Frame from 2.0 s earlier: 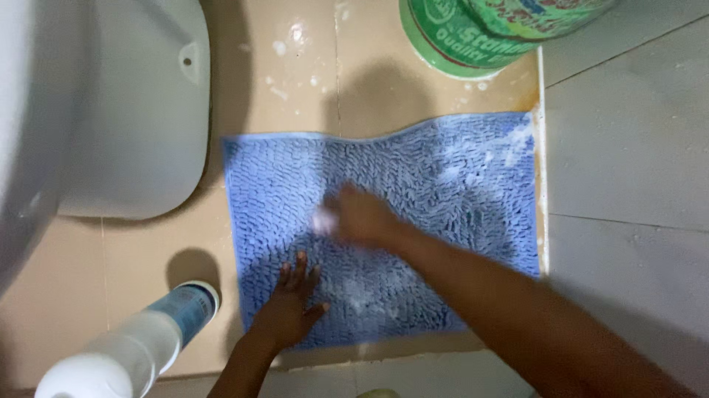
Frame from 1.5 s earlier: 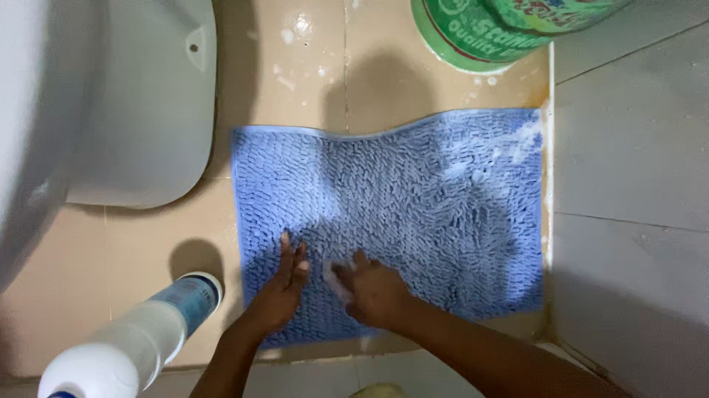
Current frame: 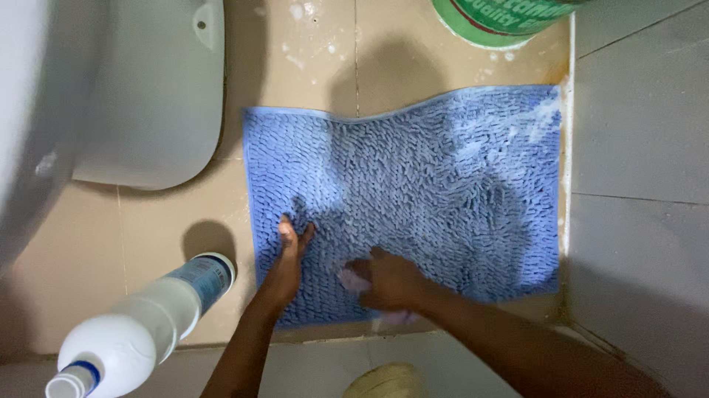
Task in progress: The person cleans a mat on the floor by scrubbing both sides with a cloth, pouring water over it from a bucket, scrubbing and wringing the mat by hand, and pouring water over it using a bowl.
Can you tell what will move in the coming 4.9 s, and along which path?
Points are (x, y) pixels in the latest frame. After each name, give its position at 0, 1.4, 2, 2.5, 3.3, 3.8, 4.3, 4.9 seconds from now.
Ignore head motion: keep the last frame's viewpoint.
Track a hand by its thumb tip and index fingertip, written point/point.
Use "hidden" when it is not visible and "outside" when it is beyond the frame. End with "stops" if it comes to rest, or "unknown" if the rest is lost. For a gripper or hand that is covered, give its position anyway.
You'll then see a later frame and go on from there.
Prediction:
blue shaggy bath mat with white backing: (403, 207) (403, 207) (403, 207) (403, 207) (403, 207) (403, 207) (403, 207) (427, 223)
small lilac cloth: (360, 285) (346, 230) (348, 211) (344, 193) (340, 209) (341, 194) (338, 189) (472, 194)
left hand: (282, 229)/(281, 217) (307, 239)/(319, 214) (306, 240)/(321, 215) (307, 242)/(322, 214) (303, 238)/(321, 217) (303, 238)/(321, 218) (304, 235)/(321, 214) (301, 237)/(262, 235)
right hand: (361, 303)/(349, 263) (351, 233)/(342, 224) (349, 223)/(343, 207) (343, 195)/(345, 191) (346, 210)/(344, 208) (340, 181)/(351, 166) (346, 191)/(345, 189) (476, 205)/(464, 186)

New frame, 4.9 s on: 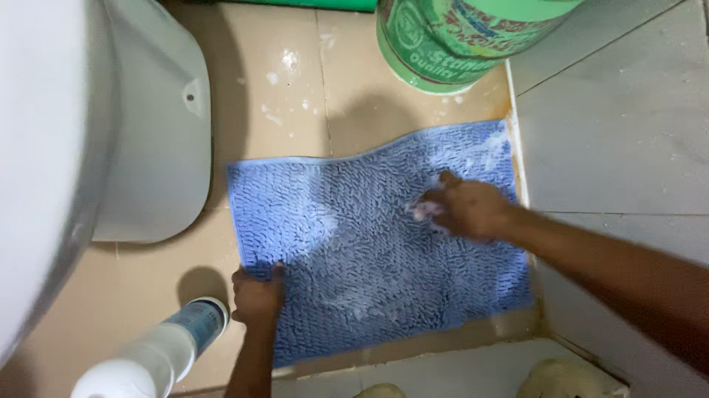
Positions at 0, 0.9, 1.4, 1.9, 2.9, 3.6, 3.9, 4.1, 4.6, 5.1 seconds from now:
blue shaggy bath mat with white backing: (382, 241) (425, 236) (407, 230) (417, 235) (419, 230) (410, 230) (405, 233) (407, 236) (406, 234) (412, 233)
small lilac cloth: (428, 212) (407, 140) (407, 180) (382, 213) (404, 262) (400, 281) (370, 150) (354, 230) (348, 179) (376, 177)
left hand: (281, 267)/(245, 268) (322, 207)/(315, 190) (356, 257)/(330, 216) (390, 294)/(379, 285) (376, 268)/(358, 199) (338, 209)/(351, 178) (333, 207)/(346, 179) (322, 215)/(336, 187) (336, 197)/(336, 185) (332, 208)/(342, 189)
right hand: (431, 222)/(421, 206) (396, 121)/(385, 92) (393, 170)/(402, 132) (366, 202)/(368, 188) (406, 271)/(400, 246) (405, 285)/(394, 258) (372, 162)/(373, 139) (357, 231)/(362, 224) (355, 192)/(351, 167) (372, 179)/(374, 158)

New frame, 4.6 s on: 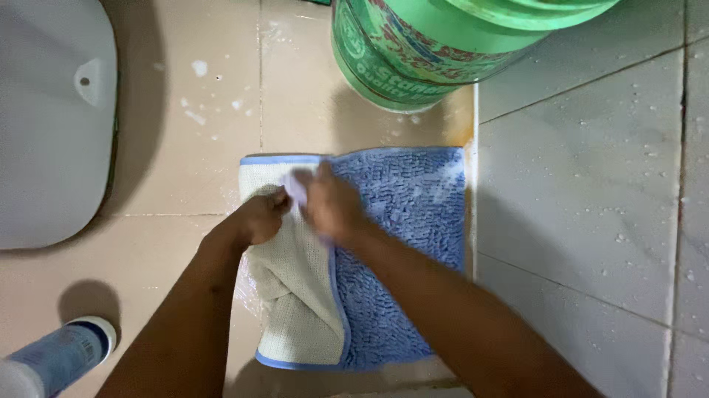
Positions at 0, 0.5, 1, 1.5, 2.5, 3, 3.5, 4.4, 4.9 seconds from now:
blue shaggy bath mat with white backing: (357, 258) (364, 257) (361, 259) (371, 267) (352, 263) (342, 281) (343, 275) (338, 280) (340, 274)
small lilac cloth: (298, 190) (331, 191) (343, 353) (316, 278) (400, 192) (395, 273) (261, 264) (337, 254) (246, 238)
left hand: (286, 207)/(290, 190) (280, 219)/(296, 196) (281, 231)/(296, 188) (290, 226)/(298, 194) (221, 199)/(212, 186) (124, 244)/(122, 240) (188, 242)/(203, 241) (180, 239)/(207, 238) (184, 231)/(217, 231)
right hand: (305, 206)/(303, 177) (326, 194)/(332, 169) (342, 349)/(339, 336) (318, 284)/(317, 264) (395, 202)/(402, 167) (404, 278)/(400, 259) (265, 268)/(253, 255) (336, 257)/(336, 253) (283, 250)/(263, 238)

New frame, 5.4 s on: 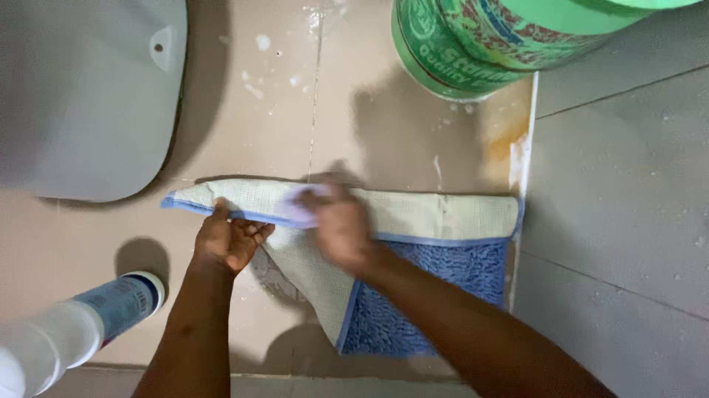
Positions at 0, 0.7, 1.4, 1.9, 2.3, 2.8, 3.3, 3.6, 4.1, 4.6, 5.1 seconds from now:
blue shaggy bath mat with white backing: (371, 256) (373, 254) (366, 263) (368, 263) (376, 264) (376, 232) (371, 234) (352, 240) (362, 233) (353, 203) (358, 196)
small lilac cloth: (297, 205) (310, 220) (352, 226) (457, 236) (468, 211) (454, 214) (446, 263) (421, 306) (496, 350) (542, 195) (330, 188)
left hand: (220, 201)/(253, 203) (222, 201)/(254, 202) (216, 199)/(248, 200) (215, 199)/(245, 198) (219, 188)/(244, 189) (322, 200)/(324, 177) (302, 258)/(312, 253) (199, 324)/(219, 303) (230, 274)/(210, 254) (196, 218)/(182, 226) (195, 197)/(194, 199)
right hand: (305, 213)/(309, 175) (314, 224)/(308, 220) (353, 237)/(348, 222) (457, 243)/(457, 220) (465, 189)/(460, 184) (455, 187)/(450, 184) (444, 253)/(450, 236) (422, 314)/(424, 296) (432, 365)/(449, 331) (471, 209)/(477, 202) (325, 201)/(307, 179)

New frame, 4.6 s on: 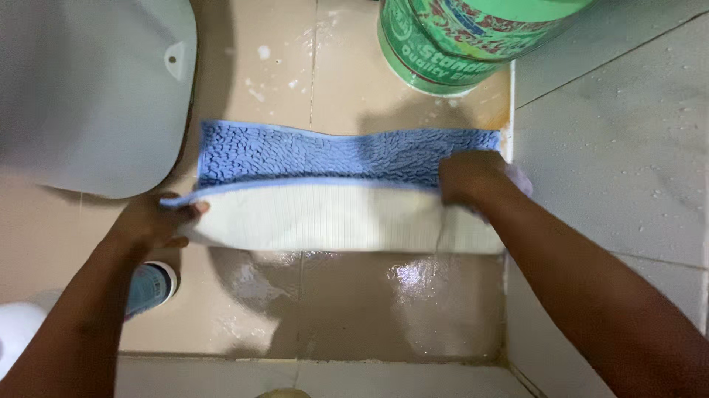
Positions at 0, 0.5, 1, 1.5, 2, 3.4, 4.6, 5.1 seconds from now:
blue shaggy bath mat with white backing: (349, 193) (354, 193) (358, 195) (355, 192) (368, 194) (353, 203) (363, 202) (362, 202)
small lilac cloth: (515, 182) (329, 176) (294, 187) (312, 164) (423, 195) (381, 194) (237, 180) (433, 195)
left hand: (208, 207)/(195, 216) (206, 192)/(205, 195) (209, 193)/(215, 189) (212, 201)/(202, 194) (233, 203)/(216, 197) (212, 208)/(208, 204) (216, 199)/(226, 198) (211, 201)/(219, 200)
right hand: (454, 197)/(460, 192) (324, 188)/(309, 169) (293, 188)/(279, 177) (318, 187)/(314, 171) (424, 204)/(425, 183) (385, 195)/(387, 188) (275, 185)/(263, 173) (424, 203)/(429, 179)

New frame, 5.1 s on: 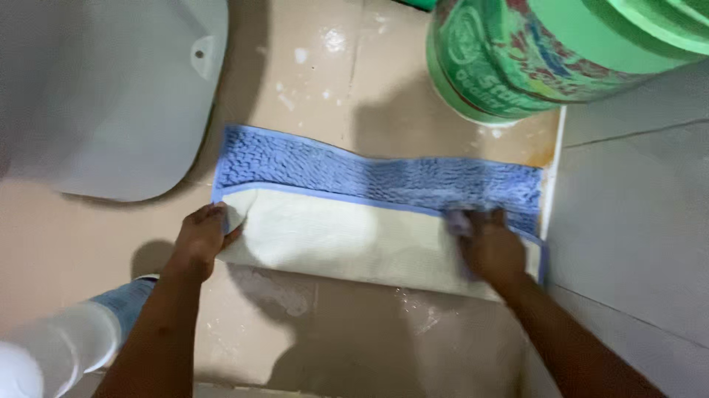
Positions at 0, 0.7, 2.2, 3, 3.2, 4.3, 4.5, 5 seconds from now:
blue shaggy bath mat with white backing: (379, 221) (370, 211) (351, 215) (349, 210) (354, 211) (338, 221) (329, 231) (335, 221)
small lilac cloth: (460, 224) (481, 267) (384, 183) (362, 222) (448, 187) (520, 207) (490, 212) (365, 223)
left hand: (220, 209)/(228, 206) (406, 216)/(394, 191) (334, 269)/(321, 262) (331, 262)/(317, 258) (337, 258)/(321, 256) (363, 313)/(350, 309) (363, 332)/(341, 333) (380, 311)/(347, 270)
right hand: (449, 232)/(456, 207) (478, 278)/(491, 243) (393, 198)/(393, 186) (372, 228)/(372, 229) (453, 197)/(451, 180) (530, 201)/(550, 188) (500, 206)/(518, 189) (368, 250)/(367, 218)

